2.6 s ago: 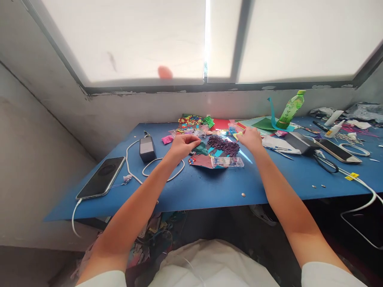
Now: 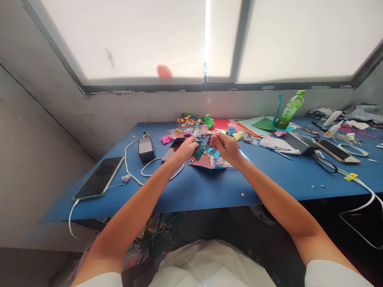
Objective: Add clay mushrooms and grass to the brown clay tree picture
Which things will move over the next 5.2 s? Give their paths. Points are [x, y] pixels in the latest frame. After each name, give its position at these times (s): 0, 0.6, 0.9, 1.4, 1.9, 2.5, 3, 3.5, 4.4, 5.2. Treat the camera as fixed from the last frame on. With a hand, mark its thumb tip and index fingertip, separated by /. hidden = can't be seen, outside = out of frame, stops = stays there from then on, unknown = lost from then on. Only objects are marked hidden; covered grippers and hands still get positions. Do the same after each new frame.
left hand: [199, 146]/[200, 144] [204, 149]/[205, 145] [208, 149]/[207, 149] [204, 150]/[210, 142] [205, 147]/[209, 149] [207, 142]/[204, 145] [205, 136]/[200, 141] [212, 140]/[206, 143] [202, 142]/[204, 141] [203, 143]/[205, 143]
right hand: [210, 136]/[211, 145] [205, 144]/[205, 146] [207, 145]/[207, 152] [204, 148]/[213, 152] [206, 146]/[211, 150] [206, 143]/[205, 147] [204, 152]/[198, 148] [205, 141]/[204, 142] [215, 139]/[218, 148] [207, 144]/[209, 148]

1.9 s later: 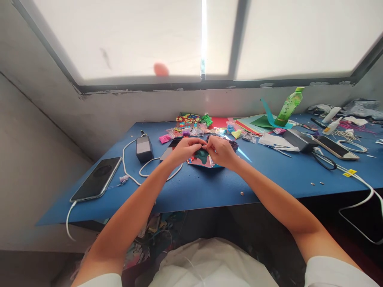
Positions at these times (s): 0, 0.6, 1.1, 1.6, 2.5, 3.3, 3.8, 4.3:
dark green fabric piece: [201, 155] [198, 152] [196, 149] [199, 151] [201, 147] [201, 149] [199, 154] [197, 155]
left hand: [203, 146]/[207, 148] [204, 141]/[202, 144] [203, 135]/[198, 140] [209, 138]/[203, 142] [200, 141]/[202, 140] [201, 142]/[203, 142] [202, 146]/[205, 147] [208, 144]/[204, 147]
right hand: [204, 145]/[209, 149] [204, 142]/[203, 146] [202, 151]/[196, 147] [203, 140]/[202, 141] [213, 138]/[216, 147] [205, 143]/[207, 147] [203, 144]/[207, 148] [201, 144]/[203, 148]

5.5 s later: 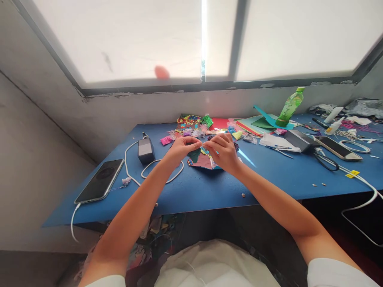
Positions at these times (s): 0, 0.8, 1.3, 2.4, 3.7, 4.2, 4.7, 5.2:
dark green fabric piece: [194, 155] [193, 155] [193, 154] [193, 147] [199, 147] [203, 146] [202, 144] [201, 143]
left hand: [206, 144]/[201, 146] [202, 138]/[196, 146] [197, 136]/[195, 143] [193, 132]/[190, 138] [200, 134]/[201, 139] [200, 138]/[204, 142] [199, 134]/[199, 137] [194, 130]/[195, 141]
right hand: [205, 143]/[204, 147] [239, 257]/[233, 250] [209, 214]/[192, 210] [201, 147]/[198, 143] [201, 145]/[201, 144] [205, 141]/[204, 142] stops

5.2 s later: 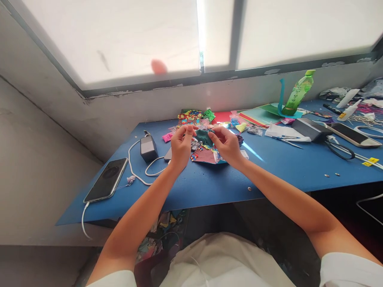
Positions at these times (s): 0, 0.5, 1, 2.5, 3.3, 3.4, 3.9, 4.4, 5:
dark green fabric piece: [203, 137] [202, 149] [199, 151] [198, 154] [195, 150] [194, 148] [198, 152] [195, 149] [196, 152]
left hand: [195, 124]/[197, 135] [208, 130]/[205, 143] [211, 132]/[204, 143] [208, 140]/[209, 144] [207, 138]/[204, 140] [204, 132]/[200, 138] [206, 135]/[202, 141] [203, 133]/[198, 138] [211, 134]/[203, 144]
right hand: [207, 133]/[209, 134] [204, 138]/[203, 139] [208, 134]/[212, 143] [204, 140]/[207, 145] [202, 142]/[206, 145] [202, 142]/[205, 145] [202, 149]/[204, 153] [208, 143]/[199, 141] [204, 139]/[206, 143]

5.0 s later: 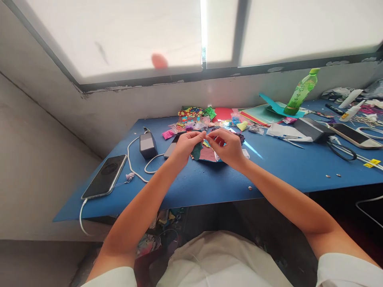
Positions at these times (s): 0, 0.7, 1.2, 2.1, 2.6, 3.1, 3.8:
left hand: [213, 132]/[204, 142] [202, 128]/[205, 141] [202, 130]/[204, 142] [207, 129]/[207, 140] [195, 120]/[199, 135] [203, 125]/[203, 139] [213, 135]/[208, 139]
right hand: [206, 136]/[207, 140] [209, 135]/[214, 146] [203, 141]/[213, 146] [201, 157]/[214, 151] [201, 146]/[205, 149] [203, 142]/[207, 144] [210, 137]/[203, 137]

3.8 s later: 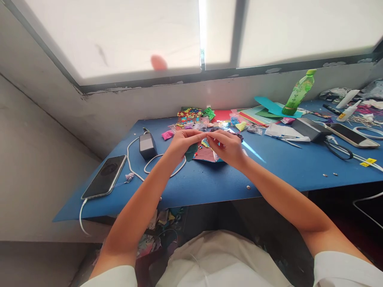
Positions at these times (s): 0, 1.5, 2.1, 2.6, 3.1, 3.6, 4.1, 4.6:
dark green fabric piece: [191, 151] [192, 151] [198, 141] [198, 141] [201, 145] [203, 135] [199, 134] [201, 136]
left hand: [210, 135]/[206, 139] [211, 135]/[205, 139] [209, 136]/[204, 132] [204, 131]/[202, 135] [212, 138]/[206, 138] [206, 132]/[201, 133] [202, 129]/[197, 131] [216, 148]/[208, 134]
right hand: [208, 137]/[201, 138] [208, 137]/[204, 139] [234, 115]/[235, 119] [243, 115]/[243, 124] [216, 124]/[219, 136] [204, 136]/[208, 137] [205, 134]/[206, 137] [206, 137]/[209, 139]

